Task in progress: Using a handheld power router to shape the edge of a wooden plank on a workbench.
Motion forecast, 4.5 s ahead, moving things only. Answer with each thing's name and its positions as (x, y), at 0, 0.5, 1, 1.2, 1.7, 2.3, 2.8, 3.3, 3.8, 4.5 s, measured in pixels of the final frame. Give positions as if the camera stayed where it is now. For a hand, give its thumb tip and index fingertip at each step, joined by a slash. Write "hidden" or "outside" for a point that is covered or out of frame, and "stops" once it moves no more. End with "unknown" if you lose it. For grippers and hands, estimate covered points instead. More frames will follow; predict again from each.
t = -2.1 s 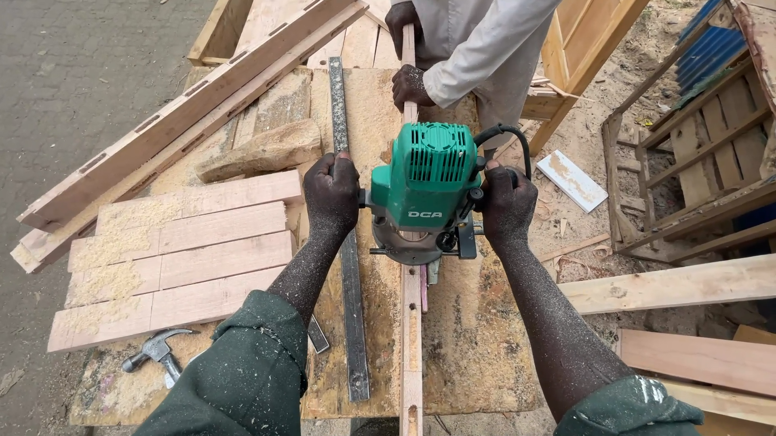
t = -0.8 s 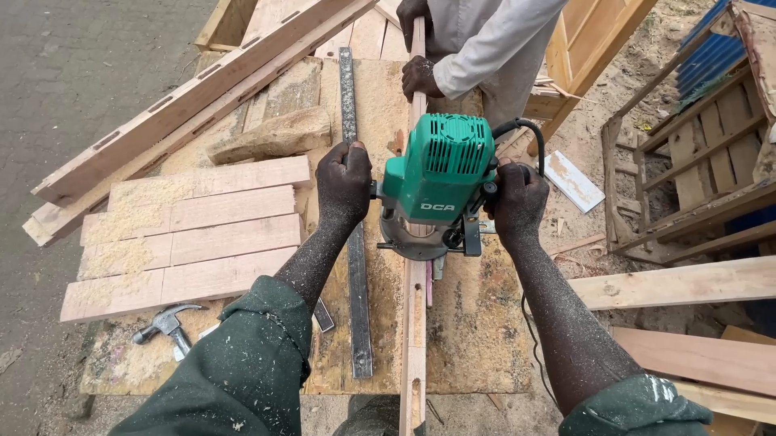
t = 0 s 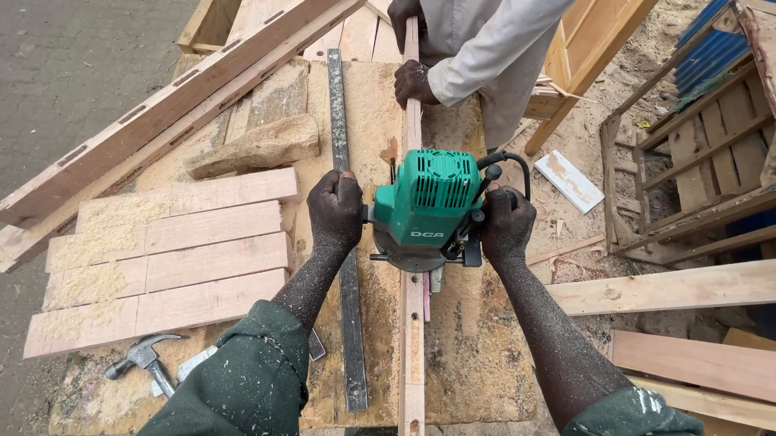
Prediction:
green DCA power router: (428, 211) (431, 238) (427, 231) (430, 217) (432, 217) (431, 251) (430, 212) (433, 233) (434, 253) (433, 240)
left hand: (344, 171)/(352, 192) (334, 191)/(347, 213) (338, 195)/(349, 214) (339, 179)/(350, 199) (340, 176)/(351, 198) (334, 211)/(345, 233) (341, 175)/(351, 195) (336, 192)/(347, 213) (336, 214)/(347, 236) (337, 200)/(345, 222)
right hand: (496, 184)/(489, 209) (503, 211)/(494, 236) (504, 207)/(502, 229) (506, 195)/(505, 215) (499, 192)/(497, 216) (508, 224)/(508, 247) (495, 191)/(494, 212) (508, 205)/(507, 230) (510, 224)/(509, 247) (507, 211)/(505, 236)

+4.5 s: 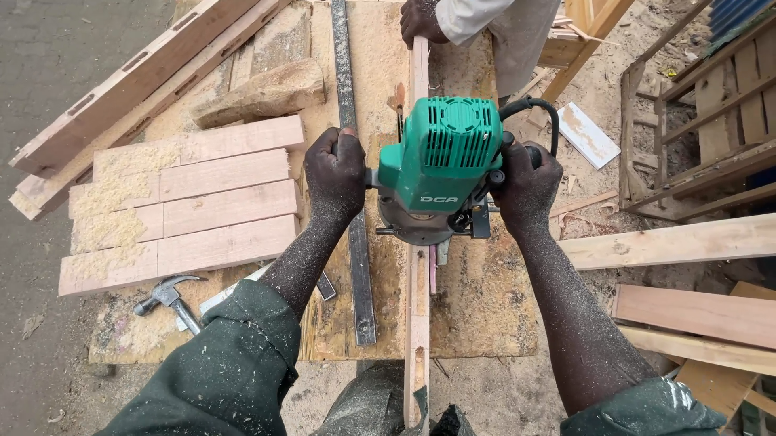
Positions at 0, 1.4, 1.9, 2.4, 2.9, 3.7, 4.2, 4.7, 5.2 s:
green DCA power router: (440, 172) (441, 154) (440, 185) (436, 157) (436, 135) (439, 185) (434, 196) (435, 167) (434, 130)
left hand: (343, 129)/(352, 153) (350, 112)/(360, 137) (348, 145)/(360, 167) (347, 115)/(359, 140) (348, 91)/(359, 115) (339, 137)/(351, 162) (343, 154)/(357, 178) (347, 125)/(359, 151) (348, 87)/(360, 111)
right hand: (516, 142)/(513, 168) (511, 119)/(508, 151) (511, 155)/(512, 184) (507, 133)/(508, 157) (508, 110)/(506, 136) (518, 152)/(509, 187) (508, 166)/(507, 193) (507, 144)/(506, 170) (502, 105)/(502, 133)

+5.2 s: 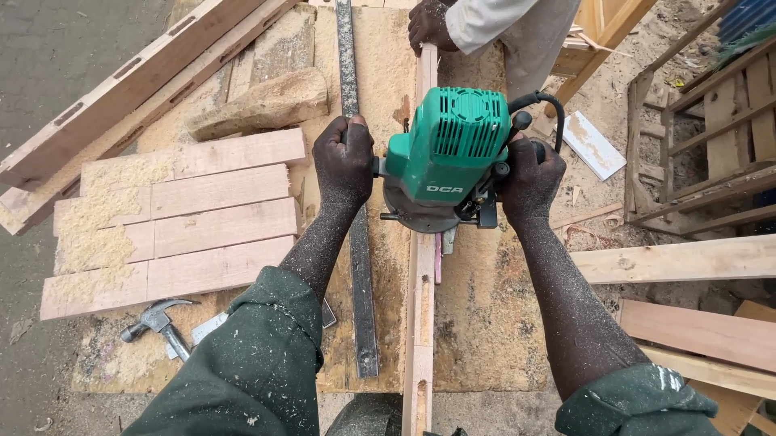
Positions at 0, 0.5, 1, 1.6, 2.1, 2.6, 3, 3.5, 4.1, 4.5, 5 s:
green DCA power router: (446, 162) (448, 236) (444, 204) (456, 160) (457, 177) (475, 192) (529, 291) (515, 300) (514, 189) (513, 195) (508, 183)
long narrow wooden plank with slots: (426, 252) (426, 252) (426, 252) (426, 252) (426, 252) (436, 278) (471, 358) (482, 307) stops
left hand: (354, 117)/(366, 141) (340, 185)/(352, 210) (349, 159)/(359, 185) (349, 97)/(364, 125) (381, 262)/(358, 261) (461, 414)/(424, 386) outside (400, 268)/(403, 279) (420, 150)/(426, 174) (406, 141)/(417, 169) (405, 136)/(412, 168)
right hand: (519, 135)/(518, 165) (534, 199)/(527, 235) (523, 177)/(518, 202) (538, 124)/(527, 164) (542, 146)/(528, 184) (564, 162)/(555, 202) (637, 262)/(625, 295) (620, 248)/(613, 287) (595, 145)/(582, 176) (604, 148)/(588, 186) (597, 138)/(583, 175)

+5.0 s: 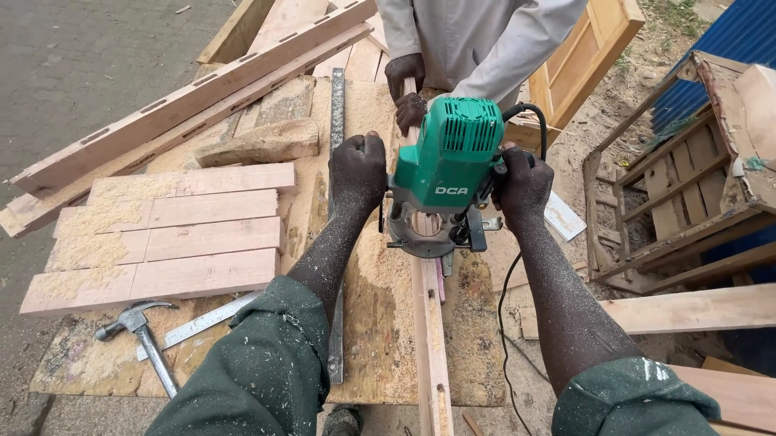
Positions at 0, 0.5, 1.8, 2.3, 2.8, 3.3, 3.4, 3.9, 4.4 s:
green DCA power router: (447, 174) (447, 181) (451, 188) (456, 206) (458, 221) (454, 223) (452, 223) (451, 232) (457, 221)
left hand: (371, 134)/(377, 162) (373, 146)/(378, 169) (381, 149)/(384, 171) (374, 164)/(378, 187) (374, 180)/(379, 202) (375, 186)/(381, 208) (378, 187)/(383, 211) (377, 196)/(385, 218) (375, 180)/(381, 202)
right hand: (507, 143)/(502, 171) (504, 154)/(498, 179) (509, 166)/(499, 187) (517, 181)/(506, 201) (524, 193)/(512, 216) (525, 195)/(511, 220) (520, 197)/(507, 219) (514, 205)/(506, 228) (526, 192)/(511, 219)

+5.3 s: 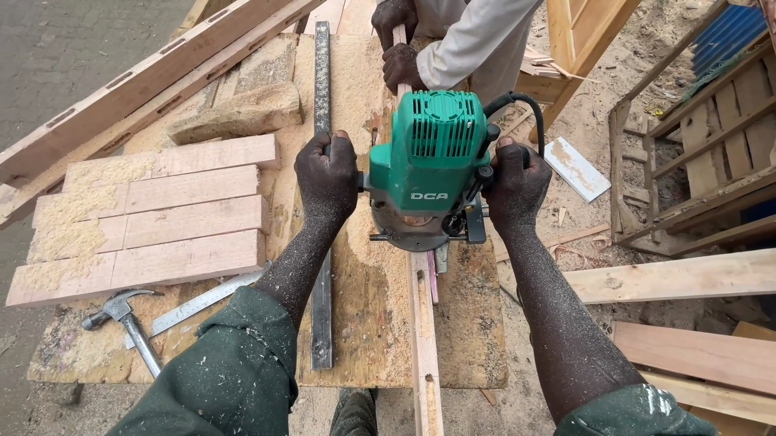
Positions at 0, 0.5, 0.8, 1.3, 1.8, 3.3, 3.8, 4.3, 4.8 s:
green DCA power router: (429, 171) (426, 161) (425, 153) (431, 184) (433, 195) (433, 199) (430, 203) (432, 189) (429, 154)
left hand: (335, 133)/(345, 156) (334, 124)/(346, 146) (332, 113)/(344, 136) (331, 140)/(341, 165) (332, 156)/(343, 179) (330, 157)/(341, 180) (332, 167)/(344, 188) (336, 156)/(348, 176) (339, 121)/(350, 140)
right hand: (504, 138)/(492, 168) (505, 126)/(495, 157) (503, 116)/(491, 147) (510, 146)/(496, 176) (515, 156)/(502, 186) (515, 159)/(497, 191) (514, 164)/(498, 195) (511, 153)/(497, 182) (503, 119)/(493, 149)

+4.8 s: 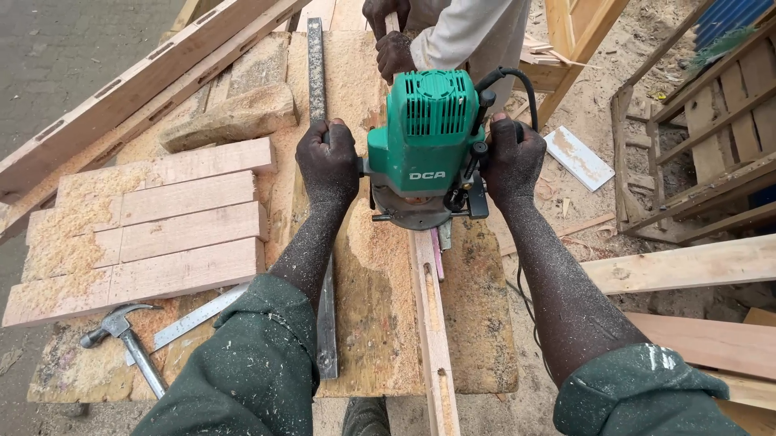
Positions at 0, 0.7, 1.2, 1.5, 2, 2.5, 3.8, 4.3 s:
green DCA power router: (427, 151) (439, 191) (436, 193) (435, 175) (432, 145) (440, 158) (440, 118) (452, 205)
left hand: (331, 121)/(344, 141) (328, 152)/(342, 178) (335, 162)/(350, 181) (336, 145)/(351, 165) (340, 119)/(351, 137) (336, 128)/(347, 150) (332, 79)/(346, 105) (340, 164)/(353, 189)
right hand: (504, 112)/(494, 144) (519, 147)/(502, 182) (516, 152)/(504, 182) (511, 136)/(500, 166) (504, 104)/(495, 136) (517, 112)/(501, 150) (517, 64)/(502, 107) (547, 145)/(533, 182)

